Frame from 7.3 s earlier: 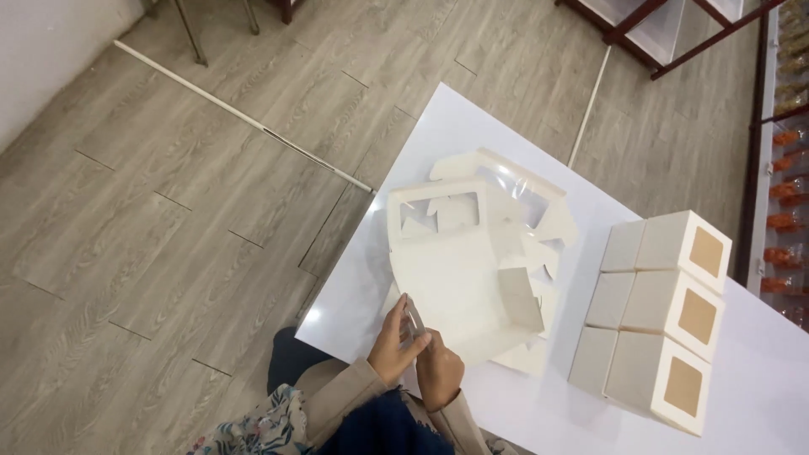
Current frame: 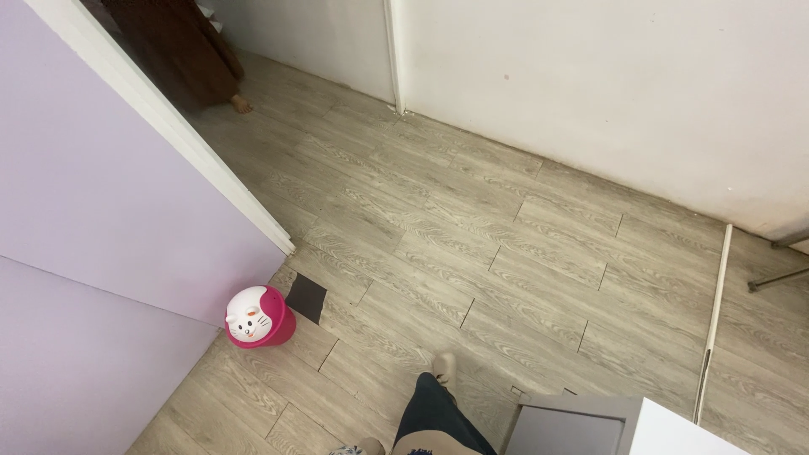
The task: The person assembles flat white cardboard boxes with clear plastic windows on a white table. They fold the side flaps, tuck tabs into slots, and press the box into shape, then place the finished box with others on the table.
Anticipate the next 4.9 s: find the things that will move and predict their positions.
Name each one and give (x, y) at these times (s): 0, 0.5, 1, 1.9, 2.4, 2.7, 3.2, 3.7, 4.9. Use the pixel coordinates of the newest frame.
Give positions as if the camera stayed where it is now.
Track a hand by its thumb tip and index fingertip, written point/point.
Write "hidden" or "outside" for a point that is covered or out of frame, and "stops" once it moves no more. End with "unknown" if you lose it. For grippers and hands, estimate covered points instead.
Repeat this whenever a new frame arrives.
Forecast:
white cardboard window box, partly folded: hidden hidden outside (661, 436) outside (602, 401) (553, 370) (517, 353) outside

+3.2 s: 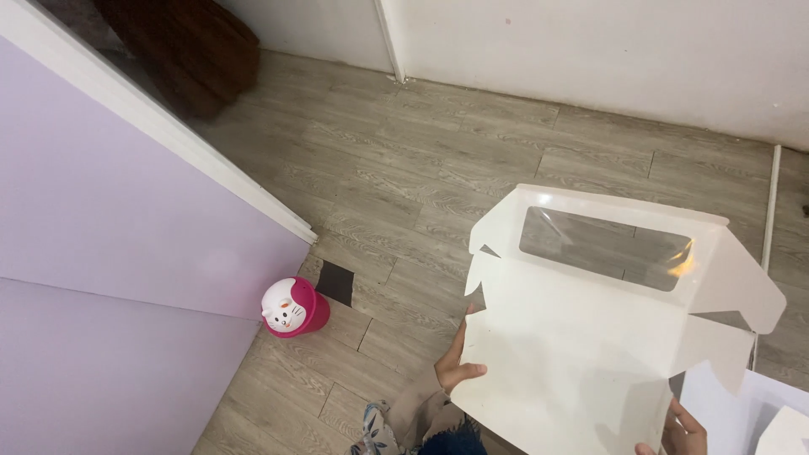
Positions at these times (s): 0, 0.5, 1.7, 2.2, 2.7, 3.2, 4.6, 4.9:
white cardboard window box, partly folded: (594, 322) (553, 310) outside outside outside outside outside outside
left hand: (487, 365)/(469, 308) (467, 345)/(457, 305) outside outside outside (733, 446)/outside (730, 440)/(782, 437) (716, 412)/(761, 438)
right hand: (638, 443)/(660, 389) (590, 376)/(638, 349) outside outside outside outside outside outside

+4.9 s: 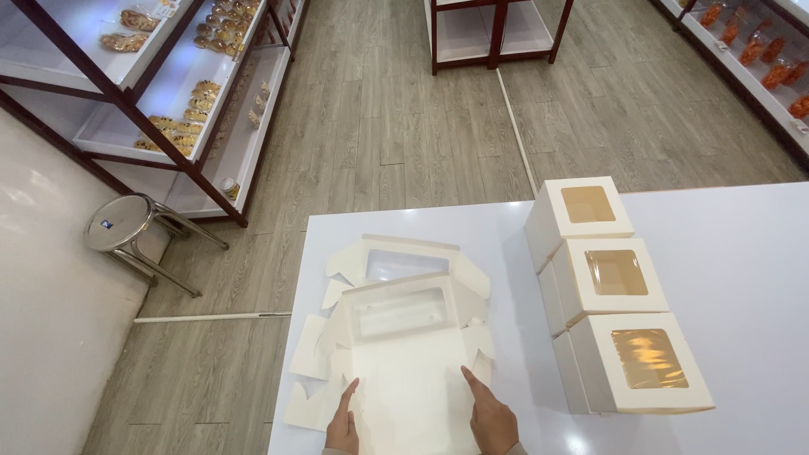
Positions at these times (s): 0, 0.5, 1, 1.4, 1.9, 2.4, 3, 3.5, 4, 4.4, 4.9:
white cardboard window box, partly folded: (408, 363) (408, 359) (405, 351) (404, 350) (406, 350) (419, 356) (409, 354) (391, 363) (342, 369) (149, 434) outside
left hand: (346, 413)/(353, 380) (353, 418)/(359, 382) (361, 387)/(346, 369) (362, 393)/(353, 385) (339, 401)/(328, 371) (362, 420)/(350, 384) (479, 440)/(474, 418) (399, 438)/(397, 438) (301, 406)/(304, 390) outside outside
right hand: (485, 406)/(466, 371) (487, 406)/(465, 362) (445, 370)/(462, 332) (451, 375)/(454, 345) (482, 381)/(472, 356) (490, 383)/(482, 357) (486, 379)/(476, 367) (476, 401)/(470, 383) (397, 337)/(402, 329) (207, 399)/(164, 390) outside

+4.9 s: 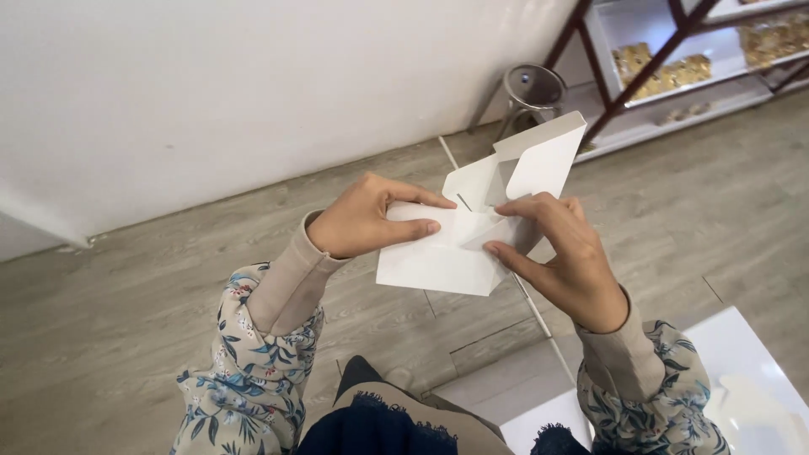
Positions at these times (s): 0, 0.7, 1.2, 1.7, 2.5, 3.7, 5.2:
white cardboard window box, partly folded: (474, 225) (352, 204) (308, 219) (292, 230) (298, 188) (6, 133) outside
left hand: (436, 229)/(451, 208) (322, 238)/(334, 215) (290, 257)/(298, 230) (306, 271)/(318, 253) (310, 213)/(319, 200) (50, 146)/(57, 143) outside
right hand: (495, 247)/(500, 211) (375, 224)/(366, 200) (333, 244)/(319, 227) (327, 251)/(314, 241) (320, 202)/(313, 190) (35, 118)/(24, 118) outside

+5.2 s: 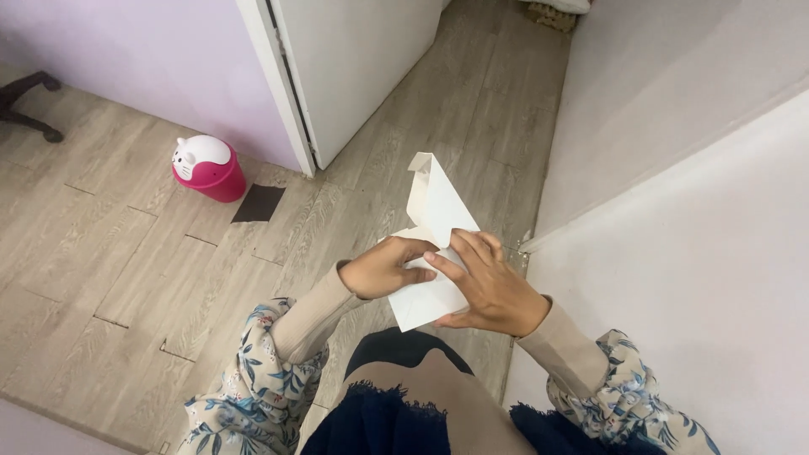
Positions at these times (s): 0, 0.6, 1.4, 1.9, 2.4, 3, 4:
white cardboard window box, partly folded: (434, 253) (471, 358) outside (437, 454) (450, 391) (444, 364) (362, 217)
left hand: (433, 273)/(444, 263) (448, 383)/(456, 365) outside outside (443, 417)/(452, 402) (438, 413)/(446, 403) (373, 254)/(366, 245)
right hand: (434, 324)/(426, 259) (488, 367)/(488, 354) outside outside unknown

